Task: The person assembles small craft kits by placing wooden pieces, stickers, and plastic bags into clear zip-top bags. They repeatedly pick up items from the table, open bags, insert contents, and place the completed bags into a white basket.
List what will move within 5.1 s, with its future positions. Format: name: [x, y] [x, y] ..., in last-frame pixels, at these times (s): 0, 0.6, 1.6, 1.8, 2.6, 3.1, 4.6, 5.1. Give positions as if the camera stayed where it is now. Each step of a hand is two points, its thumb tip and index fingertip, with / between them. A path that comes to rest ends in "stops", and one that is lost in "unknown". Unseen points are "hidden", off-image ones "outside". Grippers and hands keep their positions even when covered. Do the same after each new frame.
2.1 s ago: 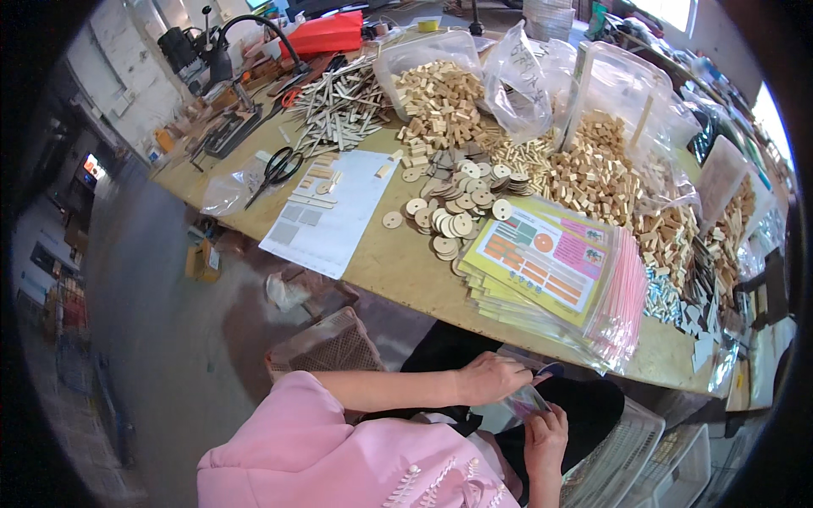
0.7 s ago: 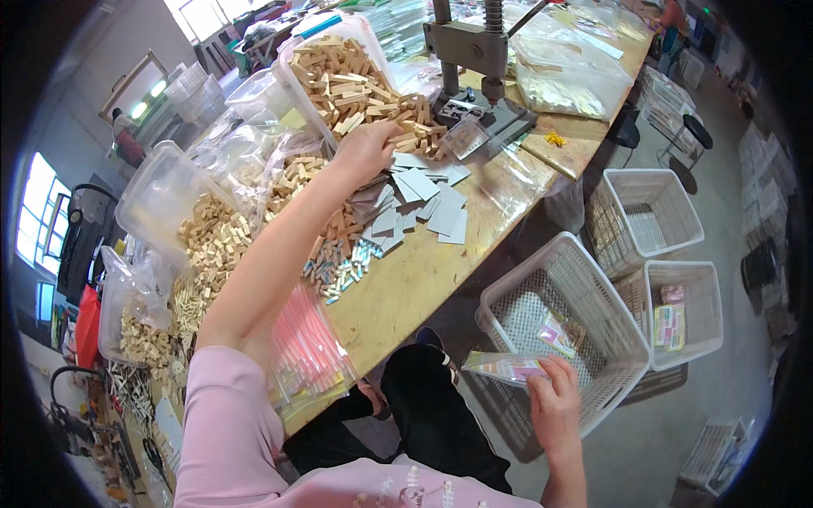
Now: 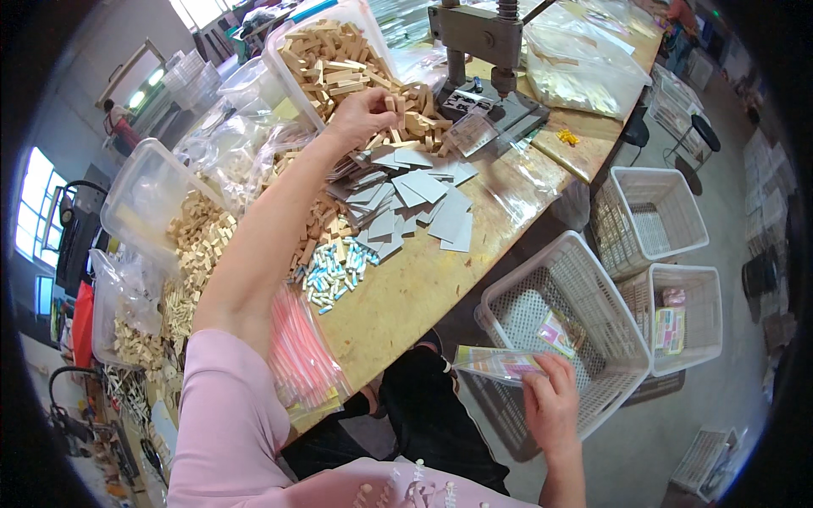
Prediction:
clear zip bag with printed kit card: [500, 366] [482, 375] [461, 363] [453, 367] [435, 364] [429, 366] [378, 450] [327, 461]
long wooden blocks: [391, 104] [484, 362] hidden hidden hidden hidden hidden hidden
left hand: [403, 120]/[396, 116] [473, 369]/[477, 351] [453, 324]/[457, 307] [431, 345]/[432, 333] [314, 186]/[307, 178] [389, 316]/[388, 301] [250, 263]/[247, 249] [256, 252]/[254, 244]
right hand: [529, 384]/[531, 378] [492, 392]/[494, 385] [487, 387]/[491, 385] [474, 390]/[476, 388] [468, 390]/[468, 384] [458, 390]/[462, 388] [427, 477]/[419, 478] [368, 475]/[357, 470]

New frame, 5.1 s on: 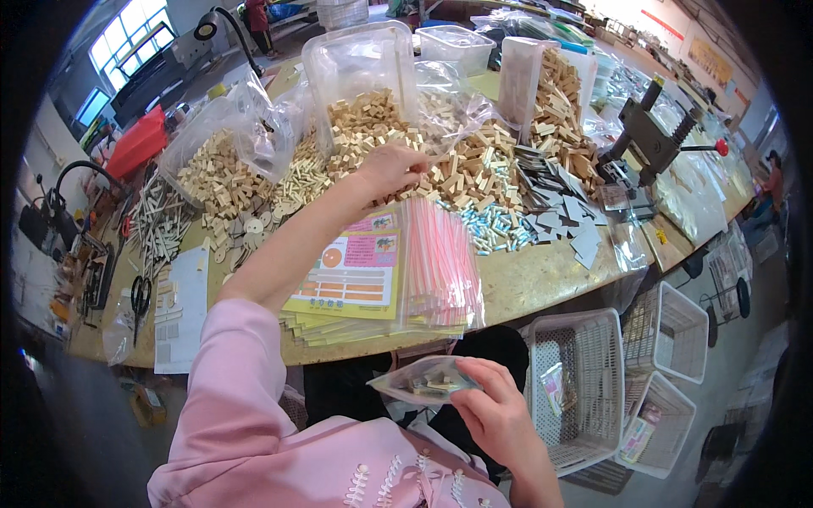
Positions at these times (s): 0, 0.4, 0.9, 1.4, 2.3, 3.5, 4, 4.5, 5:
clear zip bag with printed kit card: [426, 381] [399, 364] [366, 382] [377, 379] [362, 384] [360, 379] [354, 379] [359, 379] [364, 380]
small wooden blocks: [432, 160] [417, 321] hidden hidden hidden hidden hidden hidden hidden
left hand: [417, 177]/[419, 170] [411, 324]/[416, 311] [307, 191]/[310, 182] [320, 184]/[318, 180] [347, 356]/[344, 343] [326, 364]/[324, 353] [243, 229]/[242, 217] [245, 226]/[244, 220] [249, 228]/[250, 224]
right hand: [459, 406]/[460, 396] [430, 389]/[430, 382] [402, 400]/[399, 392] [412, 399]/[410, 392] [384, 398]/[383, 391] [377, 393]/[371, 386] [385, 393]/[379, 390] [390, 391]/[385, 388] [397, 392]/[390, 388]

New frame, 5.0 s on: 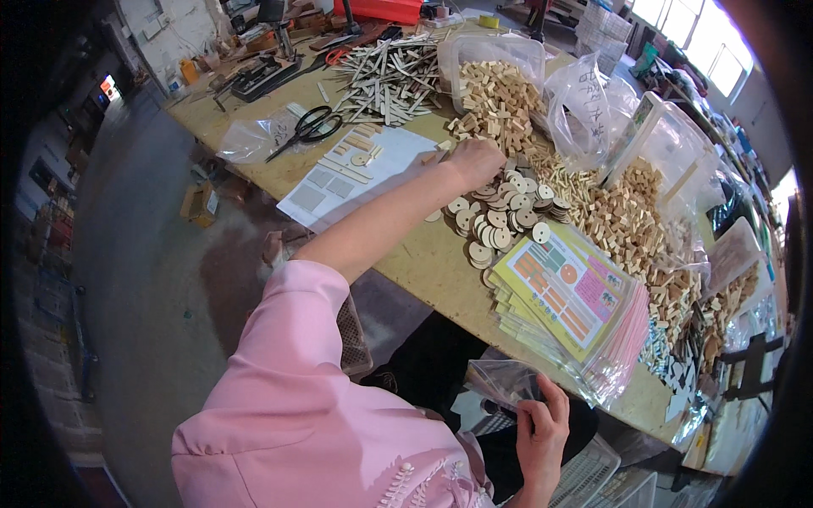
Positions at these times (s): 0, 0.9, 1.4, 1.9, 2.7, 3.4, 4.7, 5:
clear zip bag with printed kit card: [506, 384] [504, 386] [504, 382] [504, 385] [512, 382] [516, 379] [513, 367] [513, 369]
thin brown wooden discs: hidden hidden [483, 155] [493, 177] [529, 372] hidden hidden hidden
left hand: [491, 170]/[492, 167] [499, 167]/[497, 158] [480, 161]/[475, 153] [497, 183]/[488, 179] [521, 374]/[526, 360] [525, 357]/[521, 345] [481, 176]/[481, 169] [477, 177]/[478, 166]
right hand: [521, 412]/[524, 407] [522, 413]/[523, 408] [518, 410]/[523, 406] [524, 410]/[525, 408] [518, 399]/[524, 390] [526, 397]/[530, 391] [528, 398]/[534, 393] [529, 399]/[536, 394]

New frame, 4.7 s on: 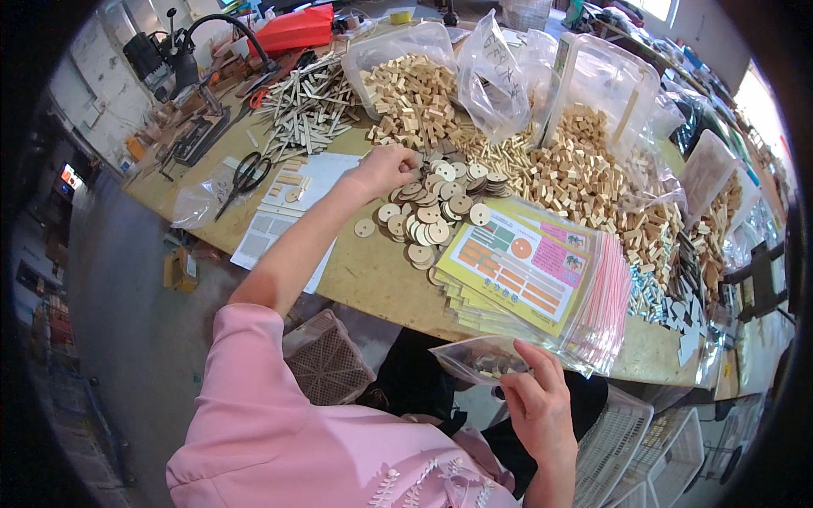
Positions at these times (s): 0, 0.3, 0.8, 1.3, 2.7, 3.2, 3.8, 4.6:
small gray-brown disc: [418, 165] [416, 163] [446, 211] hidden hidden hidden hidden hidden
left hand: [413, 175]/[412, 167] [411, 177]/[410, 165] [438, 214]/[442, 204] [481, 249]/[487, 238] [452, 248]/[455, 233] [407, 169]/[404, 160] [482, 271]/[481, 248] [300, 134]/[285, 136]
right hand: [508, 386]/[512, 381] [510, 387]/[514, 382] [510, 385]/[515, 379] [513, 384]/[517, 377] [508, 380]/[512, 372] [516, 384]/[519, 377] [516, 378]/[517, 373] [526, 388]/[526, 381]

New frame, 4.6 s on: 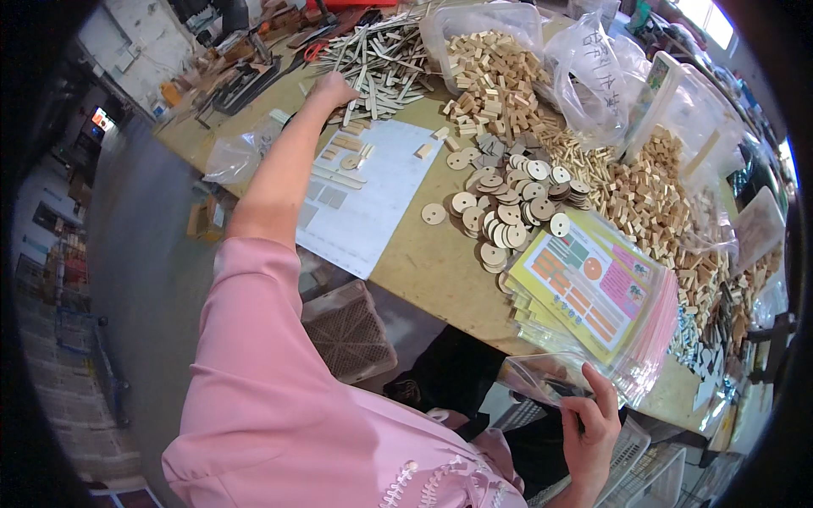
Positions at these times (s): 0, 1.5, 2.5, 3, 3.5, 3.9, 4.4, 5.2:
clear zip bag with printed kit card: [546, 378] [535, 403] [536, 429] [509, 461] [615, 499] [610, 452] [588, 424] [588, 424]
left hand: [359, 95]/[342, 94] [520, 429]/[556, 381] [538, 412]/[546, 404] [530, 469]/[534, 475] [595, 461]/[593, 462] [644, 434]/[652, 440] [649, 398]/[647, 398] [651, 405]/[648, 398]
right hand: [565, 411]/[569, 405] [555, 451]/[564, 448] [567, 470]/[577, 469] [554, 502]/[558, 502] outside [595, 453]/[596, 451] [543, 440]/[543, 442] [548, 439]/[550, 444]

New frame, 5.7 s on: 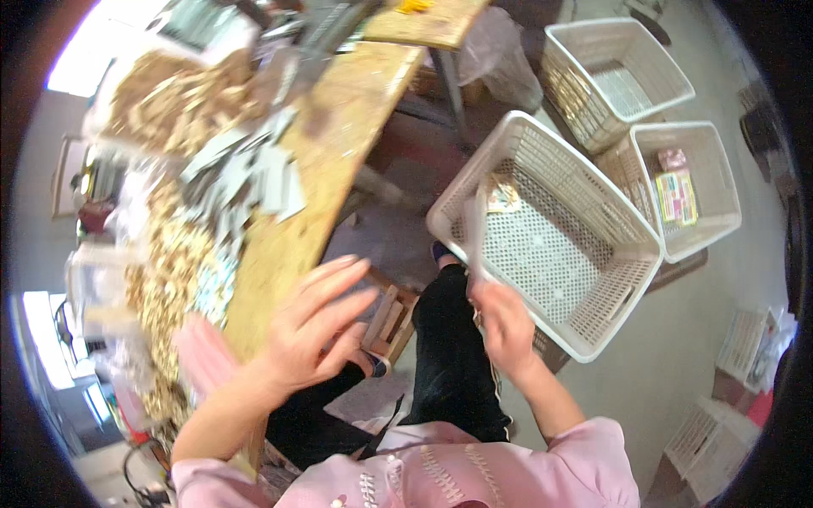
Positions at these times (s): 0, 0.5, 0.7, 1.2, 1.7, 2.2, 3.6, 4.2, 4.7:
zip bag kit with card and wooden parts: [476, 235] [339, 459] [353, 449] [377, 423] [360, 408] [359, 404] [354, 413] [356, 409] [340, 413]
left hand: [345, 324]/[358, 285] [274, 390]/[340, 370] [300, 415]/[345, 397] [384, 411]/[390, 392] [357, 403]/[356, 385] [367, 402]/[370, 386] [319, 390]/[329, 370] [350, 395]/[354, 377] [346, 405]/[344, 380]
right hand: [489, 307]/[482, 294] [451, 459]/[435, 456] [455, 455]/[438, 455] [451, 449]/[433, 448] [423, 417]/[424, 413] [417, 420]/[417, 420] [420, 419]/[423, 422] [414, 419]/[416, 420] [404, 424]/[402, 424]

